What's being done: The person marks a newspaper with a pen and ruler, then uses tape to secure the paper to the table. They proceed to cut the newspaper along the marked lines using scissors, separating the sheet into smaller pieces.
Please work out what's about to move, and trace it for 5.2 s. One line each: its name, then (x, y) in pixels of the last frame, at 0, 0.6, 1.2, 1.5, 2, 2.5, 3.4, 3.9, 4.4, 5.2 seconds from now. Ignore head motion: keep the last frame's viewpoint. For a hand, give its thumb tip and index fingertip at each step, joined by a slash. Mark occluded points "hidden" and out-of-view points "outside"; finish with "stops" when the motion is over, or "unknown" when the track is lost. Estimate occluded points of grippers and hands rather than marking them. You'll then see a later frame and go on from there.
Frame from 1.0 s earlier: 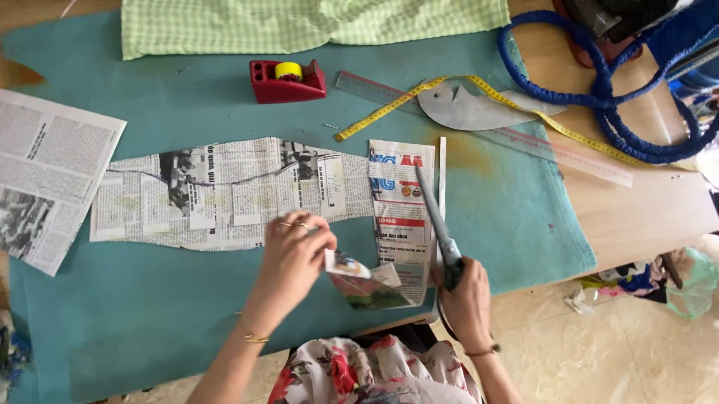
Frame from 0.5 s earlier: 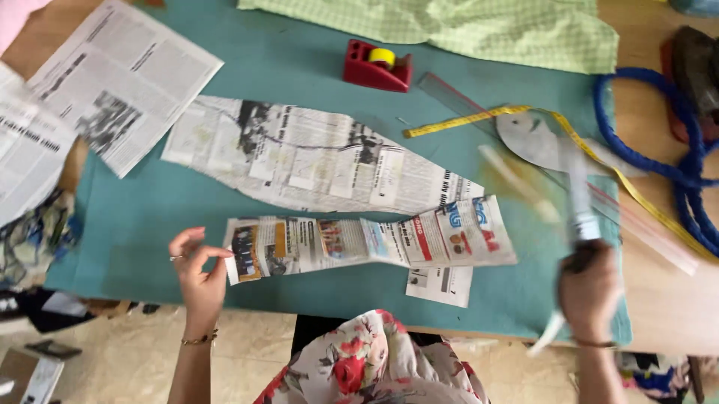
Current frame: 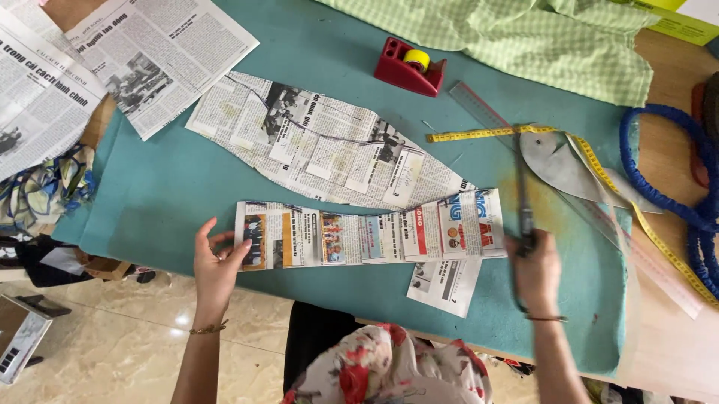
large black scissors: (525, 219) (517, 222) outside (513, 359) (429, 345) (411, 332) (411, 328) (413, 316) (436, 357) (491, 375)
pleated newspaper strip with colourful print: (371, 237) (373, 233) (558, 274) (547, 265) (547, 262) (532, 266) (533, 267) (538, 269) (535, 261) (370, 171)
left hand: (247, 243)/(217, 219) (256, 237)/(231, 211) (431, 243)/(422, 214) (421, 241)/(414, 231) (427, 243)/(421, 232) (411, 257)/(404, 247) (411, 257)/(405, 247) (413, 263)/(407, 253) (396, 247)/(392, 233) (307, 79)/(311, 75)
right hand: (508, 241)/(531, 235) (497, 246)/(519, 235) (695, 338)/outside (521, 388)/(502, 360) (434, 376)/(430, 353) (408, 349)/(415, 324) (407, 343)/(414, 321) (411, 328)/(414, 308) outside/(437, 383) outside/(463, 378)

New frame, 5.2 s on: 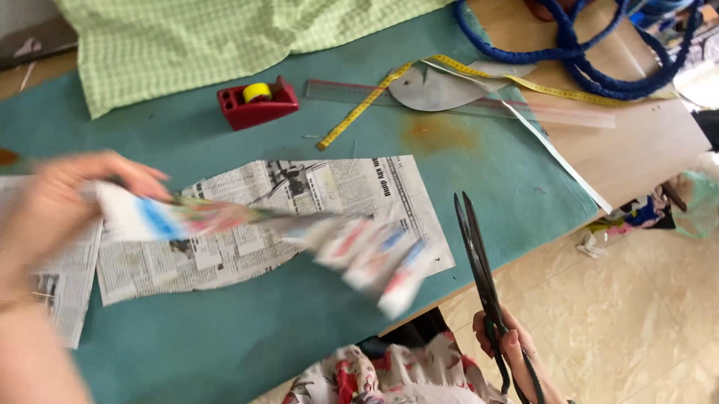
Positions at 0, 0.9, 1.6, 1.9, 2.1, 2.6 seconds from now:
large black scissors: (492, 305) (532, 303) (521, 265) stops
pleated newspaper strip with colourful print: (270, 230) (374, 189) stops
left hand: (145, 204)/(147, 198) (485, 202)/(477, 169) (486, 210)/(478, 177) stops
right hand: (516, 334)/(477, 322) (566, 323)/(517, 328) (534, 277)/(514, 261) (529, 275)/(512, 259) stops

